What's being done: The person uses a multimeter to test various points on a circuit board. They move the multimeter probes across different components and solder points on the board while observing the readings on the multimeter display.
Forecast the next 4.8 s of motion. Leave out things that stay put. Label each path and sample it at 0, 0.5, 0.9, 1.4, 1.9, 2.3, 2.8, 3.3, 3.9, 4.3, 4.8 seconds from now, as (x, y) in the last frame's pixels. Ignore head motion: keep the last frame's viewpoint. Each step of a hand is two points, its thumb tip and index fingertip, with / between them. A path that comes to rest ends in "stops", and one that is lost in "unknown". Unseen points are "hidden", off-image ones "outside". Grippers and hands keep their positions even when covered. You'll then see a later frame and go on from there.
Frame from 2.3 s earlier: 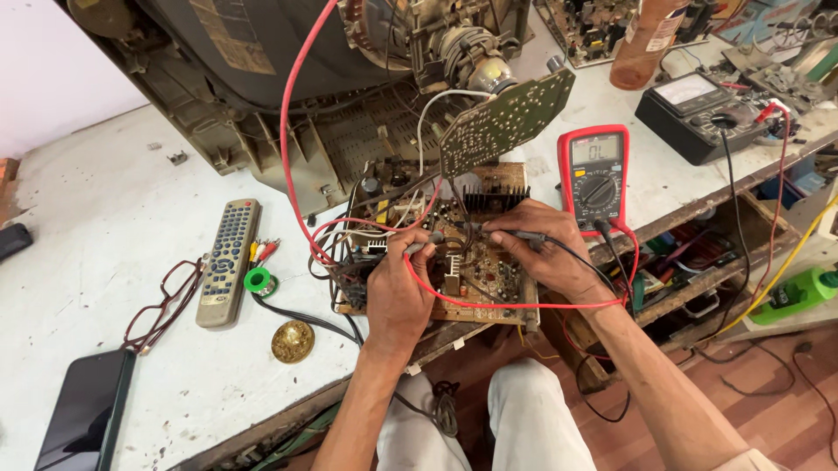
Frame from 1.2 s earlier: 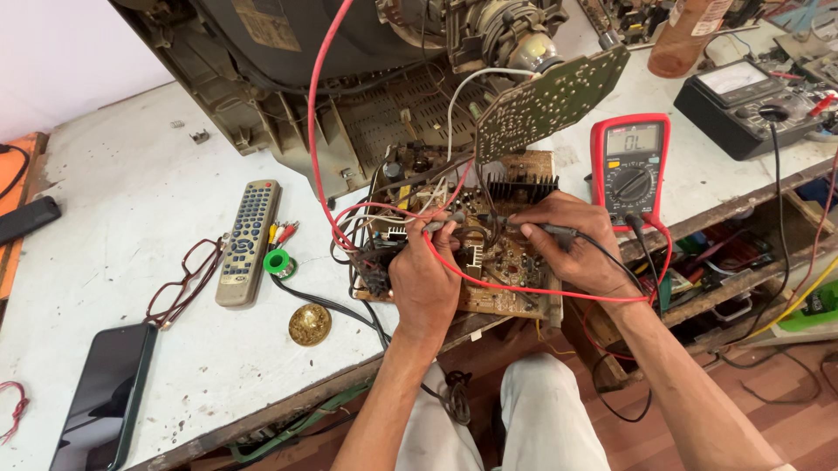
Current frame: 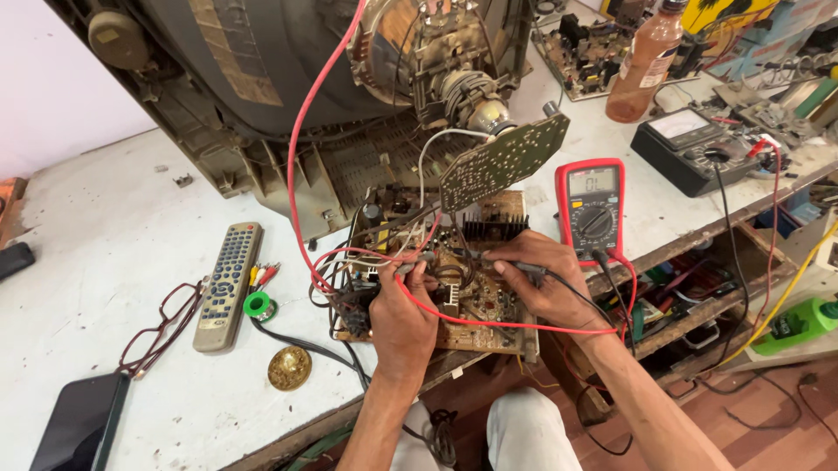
red-tipped multimeter probe: (412, 264) (413, 268) (412, 268) (413, 267) (414, 266) (421, 270) (430, 268) (428, 263) (412, 304) (419, 318) (419, 305)
black-tipped multimeter probe: (513, 264) (510, 268) (509, 267) (510, 268) (508, 267) (533, 250) (543, 253) (543, 251) (557, 250) (553, 249) (529, 250)
left hand: (422, 268)/(407, 255) (424, 269)/(411, 258) (424, 268)/(411, 260) (423, 266)/(410, 256) (423, 267)/(411, 256) (427, 269)/(416, 264) (434, 267)/(422, 260) (431, 263)/(413, 243) (416, 310)/(390, 290) (424, 327)/(407, 316) (423, 322)/(406, 311)
right hand: (498, 267)/(491, 255) (494, 270)/(486, 257) (493, 270)/(485, 258) (494, 272)/(486, 260) (492, 271)/(486, 260) (534, 238)/(521, 246) (547, 242)/(537, 249) (543, 243)/(537, 249) (565, 234)/(553, 247) (566, 236)/(551, 244) (529, 245)/(537, 242)

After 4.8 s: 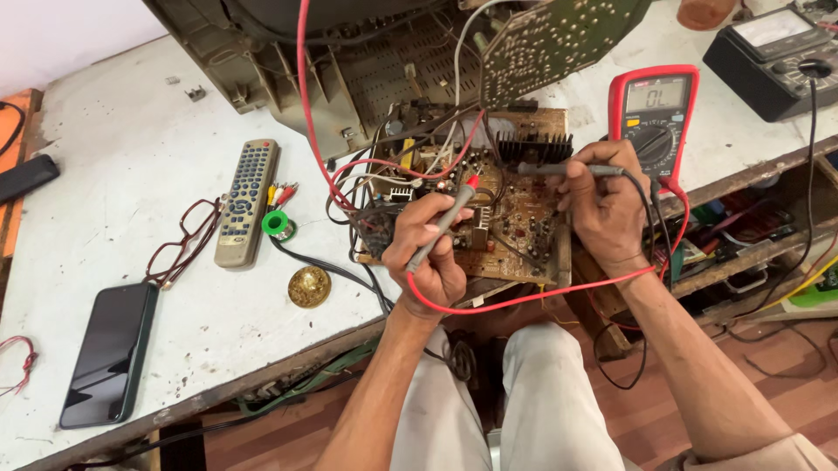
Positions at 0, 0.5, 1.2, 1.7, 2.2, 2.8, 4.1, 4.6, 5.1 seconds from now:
red-tipped multimeter probe: (444, 222) (465, 227) (497, 250) (509, 231) (484, 217) (393, 256) (437, 254) (431, 277) (440, 265)
black-tipped multimeter probe: (571, 170) (568, 171) (595, 171) (604, 174) (601, 168) (576, 196) (518, 281) (579, 256) (545, 278)
brown TV main circuit board: (470, 196) (470, 196) (470, 196) (470, 196) (470, 196) (466, 198) (479, 181) stops
left hand: (448, 241)/(430, 228) (474, 242)/(447, 243) (493, 266)/(489, 259) (502, 252)/(508, 246) (503, 252)/(494, 261) (428, 293)/(416, 287) (446, 279)/(439, 269) (448, 291)/(426, 279) (452, 294)/(427, 288)
right hand: (572, 163)/(581, 162) (561, 164)/(579, 162) (607, 158)/(607, 162) (593, 155)/(612, 164) (582, 159)/(590, 163) (542, 176)/(542, 177) (503, 279)/(510, 257) (565, 236)/(555, 243) (522, 267)/(535, 262)

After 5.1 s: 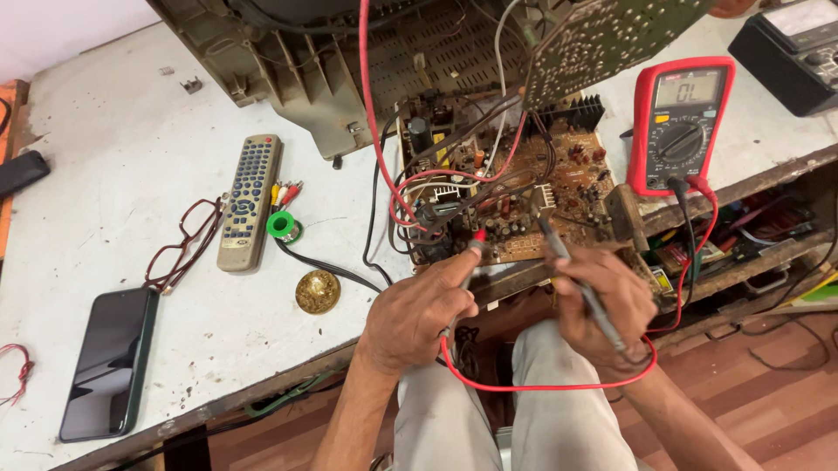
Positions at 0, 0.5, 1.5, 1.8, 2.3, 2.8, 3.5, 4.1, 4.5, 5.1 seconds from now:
red-tipped multimeter probe: (467, 270) (460, 262) (458, 262) (461, 261) (461, 262) (463, 260) (472, 265) (480, 264) (484, 259) (477, 256)
black-tipped multimeter probe: (581, 285) (541, 259) (523, 270) (527, 252) (514, 247) (514, 245) (527, 263) (543, 270) (529, 266) (600, 318)
left hand: (478, 300)/(455, 294) (470, 306)/(461, 298) (475, 305)/(460, 294) (473, 305)/(461, 296) (474, 304)/(462, 298) (475, 301)/(463, 298) (483, 309)/(470, 300) (485, 317)/(479, 302) (481, 314)/(481, 298) (483, 309)/(477, 292)
right hand: (556, 273)/(570, 267) (539, 281)/(516, 263) (522, 295)/(505, 274) (529, 287)/(514, 258) (522, 285)/(500, 248) (521, 283)/(502, 249) (527, 286)/(514, 262) (538, 289)/(524, 267) (531, 290)/(513, 260) (575, 298)/(571, 265)

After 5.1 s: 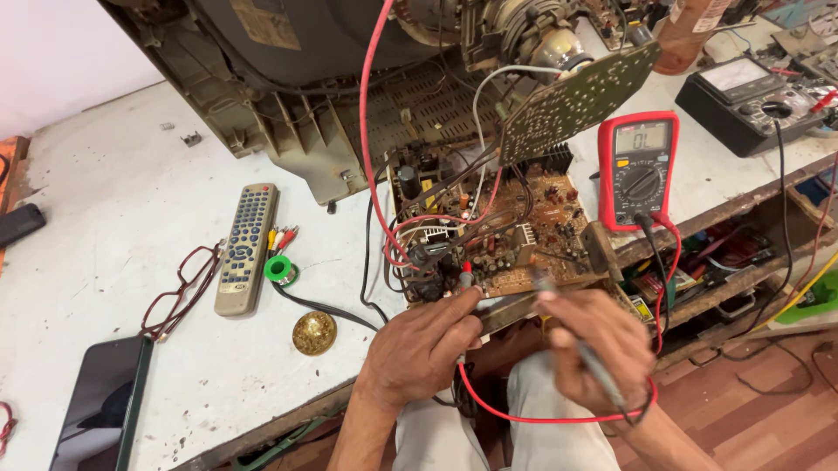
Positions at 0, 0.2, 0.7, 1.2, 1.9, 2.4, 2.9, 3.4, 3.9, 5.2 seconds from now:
red-tipped multimeter probe: (465, 290) (462, 292) (463, 295) (465, 293) (464, 310) (445, 317) (439, 324) (432, 333) stops
black-tipped multimeter probe: (580, 343) (662, 335) (765, 410) (646, 318) (576, 325) (574, 303) (563, 299) (542, 321) (534, 320) (536, 317)
left hand: (474, 341)/(467, 325) (477, 344)/(470, 324) (480, 346)/(467, 328) (475, 342)/(468, 325) (467, 325)/(468, 303) (454, 327)/(445, 318) (443, 334)/(440, 328) (440, 340)/(436, 333) (439, 338)/(437, 330) (438, 334)/(437, 326)
right hand: (556, 325)/(551, 294) (671, 329)/(652, 301) (754, 421)/(709, 392) (651, 304)/(631, 267) (551, 299)/(551, 293) (546, 287)/(538, 288) (531, 294)/(523, 288) (510, 314)/(505, 304) (504, 315)/(497, 301) (503, 311)/(494, 299)

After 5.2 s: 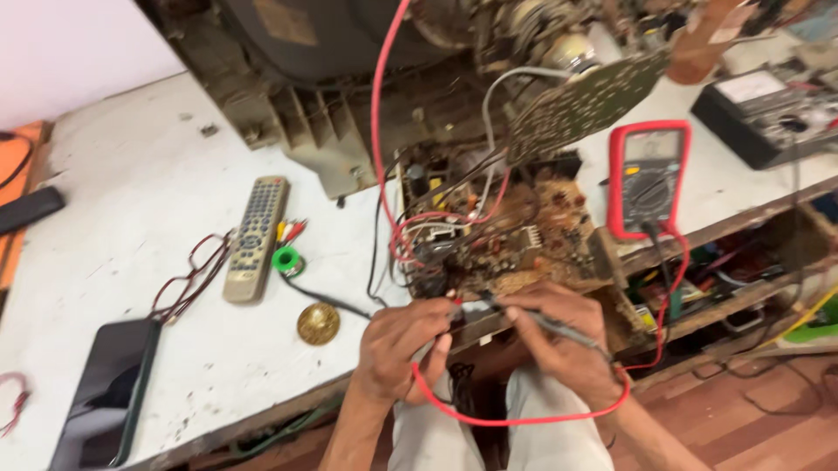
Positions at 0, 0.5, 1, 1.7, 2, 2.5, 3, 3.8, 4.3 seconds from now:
red-tipped multimeter probe: (437, 328) (439, 325) (434, 321) (434, 318) (433, 306) (431, 298) (434, 297) stops
left hand: (441, 332)/(441, 324) (445, 327)/(443, 317) (441, 322)/(438, 314) (454, 314)/(436, 301) (455, 306)/(436, 290) (449, 301)/(429, 274) (454, 299)/(432, 277) stops

